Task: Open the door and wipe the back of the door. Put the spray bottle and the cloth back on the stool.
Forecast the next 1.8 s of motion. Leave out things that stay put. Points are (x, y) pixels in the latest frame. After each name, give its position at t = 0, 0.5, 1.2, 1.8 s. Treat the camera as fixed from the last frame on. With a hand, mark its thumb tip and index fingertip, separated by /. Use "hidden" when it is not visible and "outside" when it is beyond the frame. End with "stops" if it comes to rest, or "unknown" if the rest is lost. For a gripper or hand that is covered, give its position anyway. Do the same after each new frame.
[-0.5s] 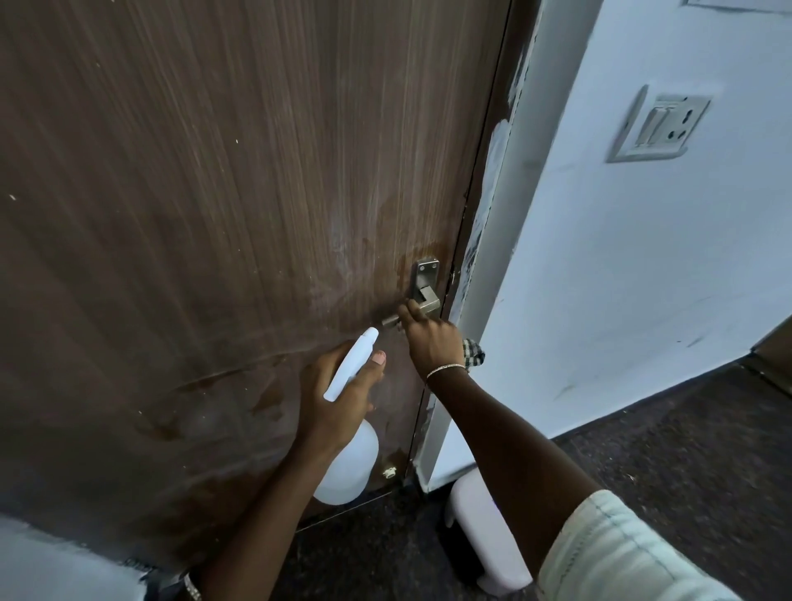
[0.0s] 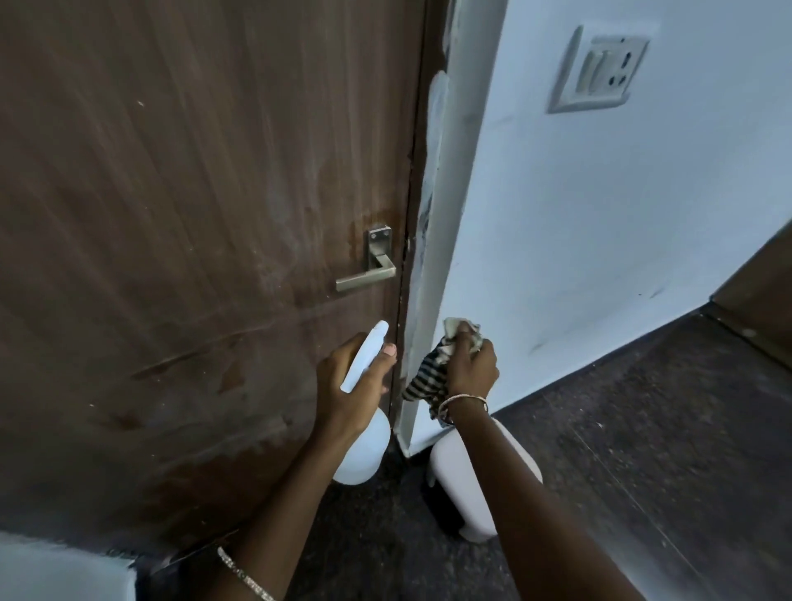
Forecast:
white spray bottle: (363, 415) (480, 410) (481, 433) (484, 445)
black and white checked cloth: (439, 368) (532, 437) (504, 469) (504, 469)
left hand: (391, 343)/(398, 344) (487, 374)/(493, 376) (490, 424)/(485, 415) (498, 442)/(486, 429)
right hand: (469, 329)/(462, 342) (540, 405)/(537, 412) (510, 461)/(507, 460) (504, 461)/(517, 469)

